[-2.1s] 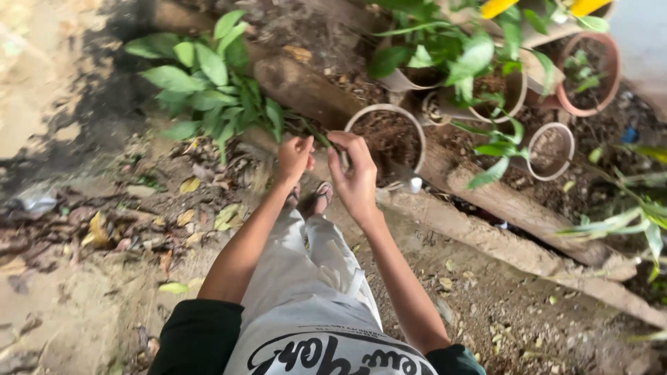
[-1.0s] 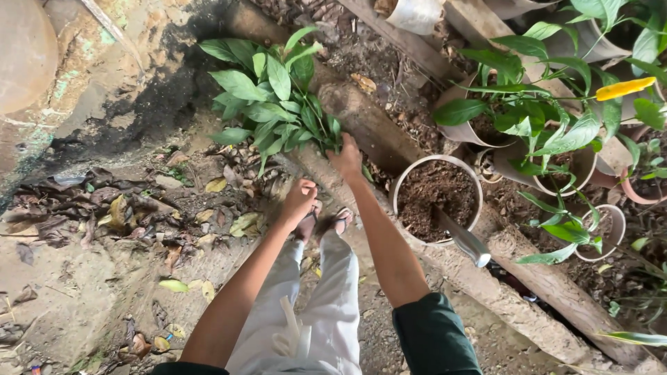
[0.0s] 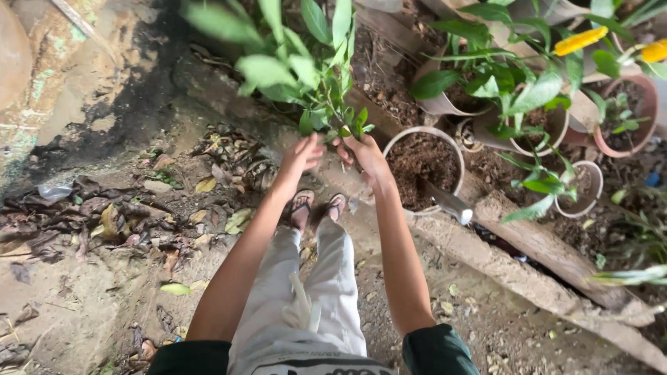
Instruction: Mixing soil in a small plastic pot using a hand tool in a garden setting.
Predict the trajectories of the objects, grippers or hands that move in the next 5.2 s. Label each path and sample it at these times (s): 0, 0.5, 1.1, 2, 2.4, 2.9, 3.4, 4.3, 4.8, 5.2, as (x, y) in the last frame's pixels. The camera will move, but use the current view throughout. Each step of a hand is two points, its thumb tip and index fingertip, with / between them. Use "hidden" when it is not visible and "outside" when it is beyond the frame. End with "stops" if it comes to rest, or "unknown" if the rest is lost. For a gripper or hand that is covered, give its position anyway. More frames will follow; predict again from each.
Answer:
bunch of leafy plant cuttings with a yellow flower: (311, 71) (401, 90) (466, 117) (538, 141) (508, 126) (494, 130) (518, 139) (590, 174) (583, 187) (581, 184)
left hand: (315, 134)/(321, 137) (382, 136)/(370, 125) (425, 127)/(399, 118) (475, 155)/(463, 143) (447, 127)/(443, 115) (486, 148)/(480, 153) (487, 158)/(480, 144) (513, 172)/(510, 145) (513, 163)/(513, 151) (473, 165)/(476, 163)
right hand: (343, 133)/(336, 144) (396, 164)/(381, 168) (435, 177)/(418, 186) (538, 188)/(506, 184) (459, 183)/(475, 162) (417, 200)/(427, 185) (476, 173)/(484, 131) (561, 132)/(556, 112) (585, 130)/(588, 135) (594, 134)/(596, 138)

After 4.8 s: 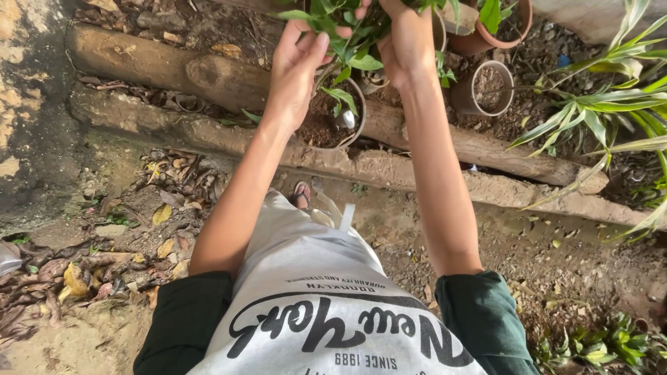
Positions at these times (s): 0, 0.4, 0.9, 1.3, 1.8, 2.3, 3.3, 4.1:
bunch of leafy plant cuttings with a yellow flower: (365, 23) (374, 27) (383, 21) (375, 34) (416, 16) outside outside outside
left hand: (330, 38)/(328, 29) (324, 65)/(326, 62) (306, 57)/(316, 32) (337, 66)/(340, 63) (338, 61)/(338, 69) (297, 78)/(296, 78) (320, 92)/(321, 64) (346, 62)/(346, 47)
right hand: outside outside outside outside/(366, 19) (390, 1)/outside unknown

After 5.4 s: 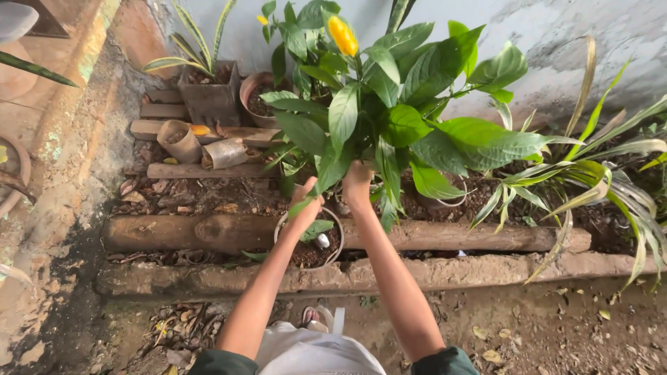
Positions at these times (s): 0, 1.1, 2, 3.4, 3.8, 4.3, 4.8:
bunch of leafy plant cuttings with a yellow flower: (380, 109) (376, 115) (392, 124) (301, 156) (333, 140) (315, 131) (323, 134)
left hand: (319, 194)/(325, 192) (325, 187)/(325, 174) (323, 183)/(324, 190) (298, 179)/(303, 187) (311, 185)/(304, 183) (313, 172)/(299, 165) (322, 150)/(307, 151)
right hand: (356, 166)/(357, 157) (343, 131)/(341, 134) (353, 116)/(348, 132) (306, 197)/(305, 175) (283, 229)/(285, 212) (282, 205)/(291, 195) (340, 201)/(342, 182)

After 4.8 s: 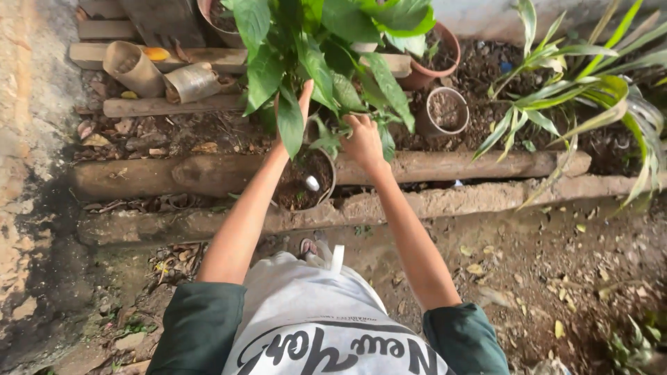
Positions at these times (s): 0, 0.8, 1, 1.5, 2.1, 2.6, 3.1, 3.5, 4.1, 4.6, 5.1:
bunch of leafy plant cuttings with a yellow flower: (318, 57) (305, 92) (302, 94) (310, 92) (247, 134) (239, 179) stops
metal hand trowel: (310, 184) (324, 181) (337, 171) (340, 182) (317, 188) (330, 184) (320, 187) (320, 187) (324, 182) (319, 186) (326, 187)
left hand: (318, 79)/(299, 80) (302, 129)/(301, 148) (298, 134)/(298, 151) (294, 139)/(295, 151) (251, 179)/(247, 191) (260, 215)/(235, 207) (267, 193)/(259, 182) (275, 199)/(263, 182) stops
right hand: (340, 138)/(342, 116) (305, 178)/(307, 172) (312, 170)/(319, 177) (325, 172)/(322, 176) (299, 182)/(301, 182) (315, 175)/(320, 173) (323, 198)/(322, 185) (324, 191)/(320, 180) (326, 192)/(324, 181) (322, 189)/(324, 177) (328, 207)/(330, 192)

